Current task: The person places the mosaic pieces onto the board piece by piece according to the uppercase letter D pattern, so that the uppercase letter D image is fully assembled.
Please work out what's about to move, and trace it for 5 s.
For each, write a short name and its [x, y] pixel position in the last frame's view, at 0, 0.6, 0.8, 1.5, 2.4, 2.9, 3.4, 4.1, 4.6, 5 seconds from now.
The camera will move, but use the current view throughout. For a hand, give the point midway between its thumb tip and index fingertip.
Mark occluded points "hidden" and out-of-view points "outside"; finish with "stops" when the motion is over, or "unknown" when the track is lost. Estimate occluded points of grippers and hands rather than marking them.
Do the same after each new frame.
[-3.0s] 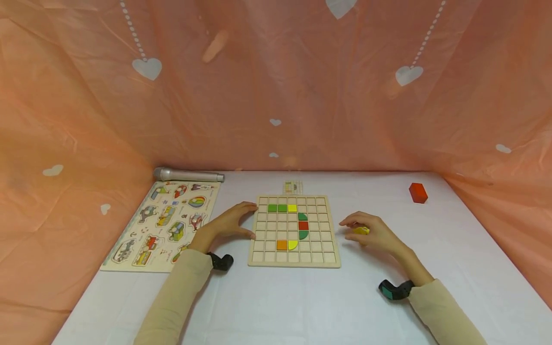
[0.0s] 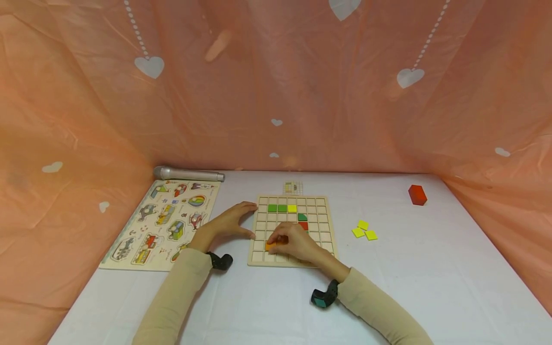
yellow square tile: [363, 225] [363, 225] [363, 225] [363, 225] [359, 221] [318, 213] [279, 225] [270, 235] stops
right hand: [264, 249] [274, 235] [298, 221] [360, 218] [355, 222] [314, 214] [275, 225] [267, 237] [275, 225] [313, 214]

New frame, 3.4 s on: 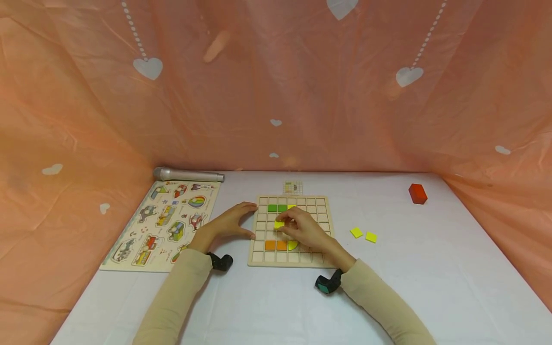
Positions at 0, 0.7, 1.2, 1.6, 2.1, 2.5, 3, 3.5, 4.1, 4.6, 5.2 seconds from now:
yellow square tile: [279, 225] [270, 235] stops
yellow square tile: [356, 233] [356, 233] [356, 233] [356, 233] [356, 233] [355, 231] [356, 228] [334, 215] [292, 211] [272, 220] [270, 226]
right hand: [275, 225] [267, 237] [275, 225] [313, 214] [342, 221] [349, 231] [351, 229] [329, 216] [287, 212] [268, 221] [266, 228]

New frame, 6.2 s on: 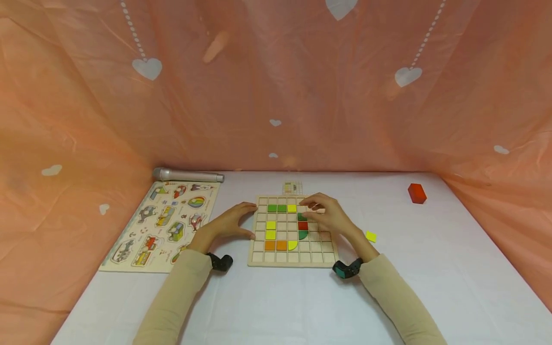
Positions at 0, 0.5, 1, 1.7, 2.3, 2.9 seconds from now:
yellow square tile: [371, 237] [371, 237] [369, 234] [324, 212] [275, 209] [270, 216]
right hand: [299, 210] [355, 219] [363, 235] [322, 212] [272, 210] [268, 217]

